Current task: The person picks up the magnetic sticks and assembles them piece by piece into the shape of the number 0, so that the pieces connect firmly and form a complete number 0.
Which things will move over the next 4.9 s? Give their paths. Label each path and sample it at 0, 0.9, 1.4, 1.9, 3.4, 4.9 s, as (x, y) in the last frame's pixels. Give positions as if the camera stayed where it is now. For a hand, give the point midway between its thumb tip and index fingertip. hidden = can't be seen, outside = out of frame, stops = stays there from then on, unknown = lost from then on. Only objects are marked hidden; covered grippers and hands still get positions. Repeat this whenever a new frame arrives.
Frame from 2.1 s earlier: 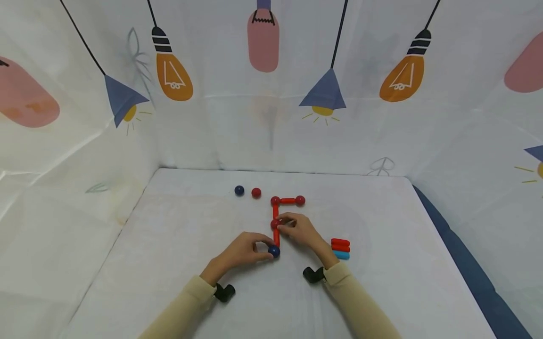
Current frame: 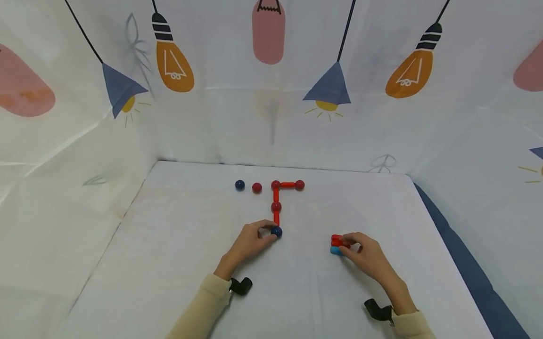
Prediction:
light blue magnetic stick: (338, 251) (338, 251) (317, 234) (299, 227) (287, 228) (287, 229)
right hand: (343, 248) (347, 256) (325, 240) (305, 230) (294, 231) (291, 231)

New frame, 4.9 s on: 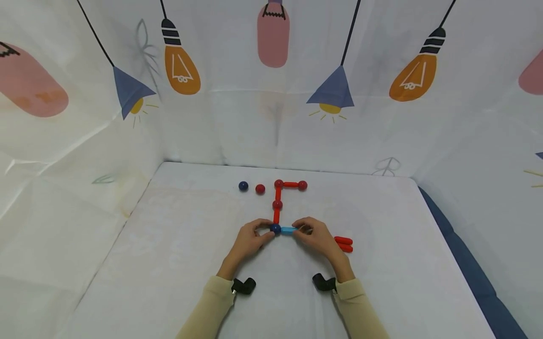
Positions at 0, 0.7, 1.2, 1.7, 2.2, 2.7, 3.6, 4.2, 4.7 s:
left hand: (274, 231) (274, 232) (264, 220) (240, 187) (238, 187) (235, 188) (238, 191) (255, 211) (276, 233)

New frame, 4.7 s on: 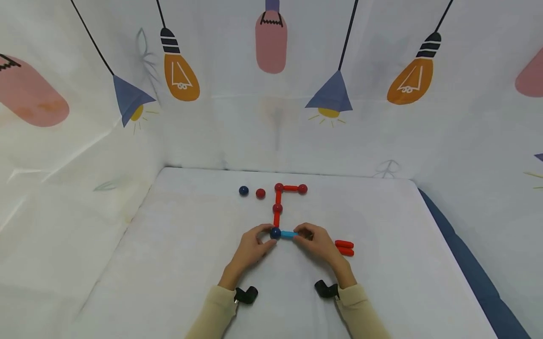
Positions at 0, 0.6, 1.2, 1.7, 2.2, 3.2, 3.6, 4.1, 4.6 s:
red magnetic ball: (260, 193) (260, 193) (260, 193) (260, 193) (260, 193) (258, 195) (260, 195) (267, 199) (282, 214)
right hand: (296, 238) (293, 240) (286, 225) (272, 199) (265, 193) (258, 196) (261, 196) (270, 201) (285, 217)

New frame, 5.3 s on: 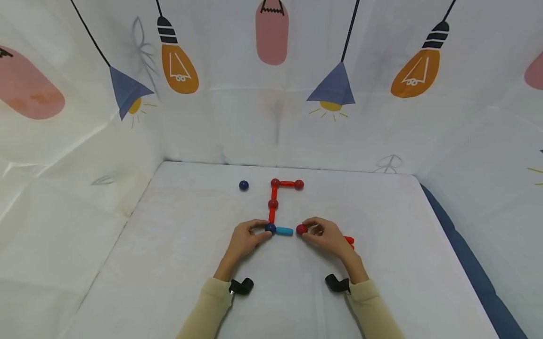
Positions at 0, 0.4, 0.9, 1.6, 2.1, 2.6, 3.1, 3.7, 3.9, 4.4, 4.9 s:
red magnetic stick: (349, 240) (349, 240) (346, 240) (342, 239) (333, 228) (323, 224) (311, 221) (301, 215) stops
right hand: (304, 233) (303, 235) (333, 229) (343, 242) (333, 232) (323, 223) (313, 217) (303, 212) (304, 213) stops

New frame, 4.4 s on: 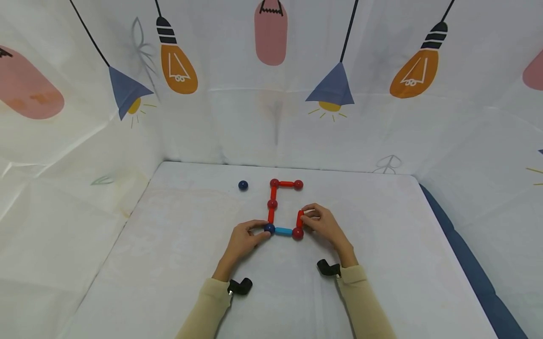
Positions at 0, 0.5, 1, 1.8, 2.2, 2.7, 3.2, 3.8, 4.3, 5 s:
dark blue magnetic ball: (243, 186) (243, 186) (243, 186) (243, 186) (243, 186) (244, 186) (250, 185) (274, 189) (294, 199) (298, 203)
left hand: (269, 231) (269, 231) (269, 232) (250, 194) (239, 183) (244, 186) (251, 185) (275, 188) (297, 199) (299, 204)
right hand: (302, 216) (302, 218) (300, 232) stops

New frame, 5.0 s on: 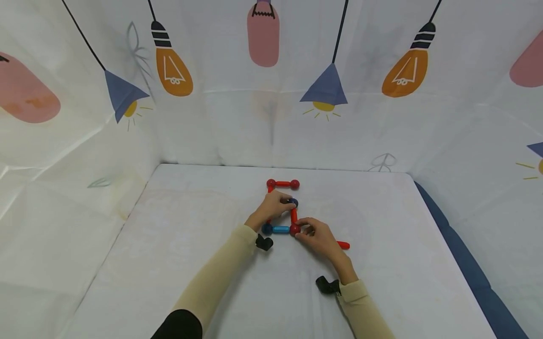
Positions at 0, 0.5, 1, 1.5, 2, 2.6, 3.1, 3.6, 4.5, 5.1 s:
red magnetic stick: (343, 245) (343, 245) (343, 245) (343, 245) (340, 244) (338, 242) (325, 227) (312, 207) (297, 193) (293, 194)
left hand: (295, 203) (297, 205) (273, 196) (269, 205) stops
right hand: (297, 232) (297, 232) (297, 231) (302, 232) (328, 238) (336, 247) (323, 231) (311, 210) (299, 189) (295, 191)

